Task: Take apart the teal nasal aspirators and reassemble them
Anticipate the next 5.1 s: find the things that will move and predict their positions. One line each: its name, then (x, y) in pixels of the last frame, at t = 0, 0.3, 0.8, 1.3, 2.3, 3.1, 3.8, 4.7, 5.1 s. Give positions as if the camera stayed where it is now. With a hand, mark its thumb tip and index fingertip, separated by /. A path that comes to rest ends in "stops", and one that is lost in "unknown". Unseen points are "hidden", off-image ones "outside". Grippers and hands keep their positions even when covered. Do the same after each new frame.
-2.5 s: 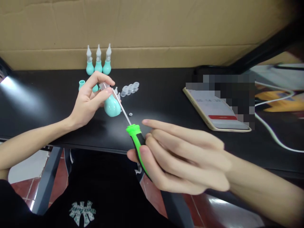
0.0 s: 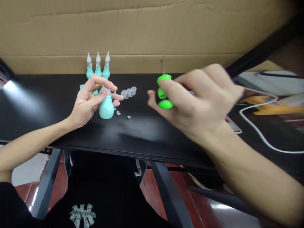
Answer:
green and black screwdriver: (164, 85) (148, 87) (148, 87) (149, 86) stops
teal aspirator bulb: (106, 110) (103, 108) (102, 105) (101, 107) (105, 110) (100, 103) (85, 100) (107, 113) (90, 97)
clear plastic aspirator chamber: (106, 92) (108, 91) (108, 86) (109, 93) (118, 103) (104, 90) (96, 94) (123, 114) (157, 79)
left hand: (113, 92)/(110, 90) (111, 91)/(108, 90) (111, 91)/(107, 89) (110, 93)/(106, 92) (121, 109)/(123, 101) (111, 93)/(110, 93) (102, 109)/(102, 87) (118, 128)/(117, 115) (103, 112)/(101, 102)
right hand: (150, 94)/(154, 90) (144, 94)/(143, 90) (151, 96)/(140, 90) (157, 96)/(144, 84) (121, 111)/(122, 109) (128, 107)/(120, 110) (124, 103)/(118, 101) (116, 124)/(129, 120) (155, 80)/(156, 72)

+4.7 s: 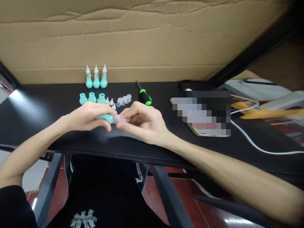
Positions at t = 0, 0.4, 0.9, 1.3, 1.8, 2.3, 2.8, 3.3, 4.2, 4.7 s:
teal aspirator bulb: (105, 118) (89, 105) (69, 101) (72, 101) (72, 101) (75, 99) (73, 101) stops
clear plastic aspirator chamber: (119, 119) (146, 90) (144, 91) (137, 94) (133, 97) stops
teal aspirator bulb: (104, 83) (104, 83) (104, 83) (104, 83) (104, 83) (104, 83) (104, 83) (108, 64) hidden hidden
clear plastic aspirator chamber: (105, 75) (105, 75) (105, 75) (105, 75) (105, 75) (105, 75) (105, 75) (114, 48) hidden hidden
white aspirator nozzle tip: (105, 69) (105, 69) (105, 69) (105, 69) (105, 69) (105, 69) (105, 69) (119, 37) hidden outside
left hand: (115, 132)/(114, 120) (101, 118)/(100, 109) (75, 105)/(78, 97) (75, 105)/(81, 90) (76, 108)/(83, 92) (78, 106)/(82, 88) (76, 108)/(83, 89) (76, 71)/(77, 62) (111, 16)/(93, 13) (123, 0)/(107, 15)
right hand: (113, 128)/(125, 125) (145, 90)/(146, 83) (141, 95)/(145, 90) (135, 98)/(134, 92) (132, 102)/(131, 90) (133, 99)/(132, 86) (109, 75)/(107, 64) (112, 40)/(116, 50) unknown

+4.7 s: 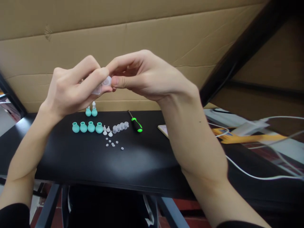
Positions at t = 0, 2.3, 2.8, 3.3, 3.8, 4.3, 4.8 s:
teal aspirator bulb: hidden (92, 89) (89, 88) (94, 99) (91, 95) (84, 85) (91, 91)
clear plastic aspirator chamber: (99, 88) (96, 85) (92, 81) (92, 83) (89, 78) hidden hidden
white aspirator nozzle tip: (107, 81) (102, 85) (101, 81) (100, 78) (99, 75) hidden hidden
left hand: (112, 84)/(104, 81) (109, 89)/(104, 85) (111, 81)/(100, 80) (108, 76)/(97, 79) (101, 68)/(99, 74) (81, 57)/(87, 64) (97, 64)/(103, 78)

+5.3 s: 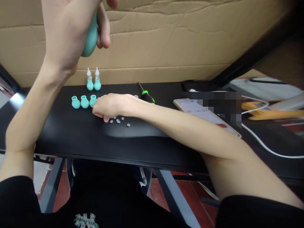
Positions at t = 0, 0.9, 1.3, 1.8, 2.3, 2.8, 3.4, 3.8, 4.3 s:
teal aspirator bulb: (91, 38) (89, 33) (92, 36) (81, 25) (85, 39) (88, 46) (92, 53) (93, 56) (93, 51)
clear plastic aspirator chamber: hidden (105, 15) (103, 30) (92, 15) (93, 33) (91, 41) (93, 44) (102, 48) (104, 48)
white aspirator nozzle tip: hidden (122, 21) (118, 25) (113, 31) (109, 49) (110, 82) (111, 101) (110, 103) (113, 95)
left hand: outside/(113, 14) outside/(127, 26) (135, 39)/(106, 43) (118, 29)/(106, 38) (109, 46)/(99, 52) (102, 52)/(99, 54) (89, 49)/(97, 47) (99, 56)/(102, 51) (103, 57)/(105, 36)

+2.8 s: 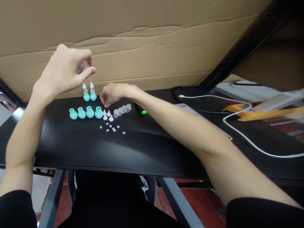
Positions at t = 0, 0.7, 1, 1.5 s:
teal aspirator bulb: (82, 70) (85, 74) (87, 76) (86, 73)
clear plastic aspirator chamber: (84, 66) (86, 67) (94, 70) (95, 70)
white aspirator nozzle tip: (105, 95) (108, 111) (108, 112) (105, 109)
left hand: (94, 73)/(92, 74) (83, 71)/(90, 69) (91, 77)/(94, 72) (94, 77)/(95, 62)
right hand: (107, 106)/(105, 105) (112, 110)/(107, 110) (110, 111)/(107, 112) (105, 44)/(97, 64)

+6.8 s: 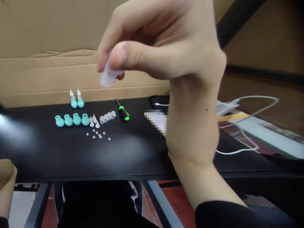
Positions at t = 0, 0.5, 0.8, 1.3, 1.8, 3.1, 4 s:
teal aspirator bulb: hidden hidden (49, 72) (19, 55) (36, 55) (46, 63) (64, 76)
clear plastic aspirator chamber: (110, 72) (84, 47) (78, 53) (42, 21) (56, 38) (64, 52) (78, 76)

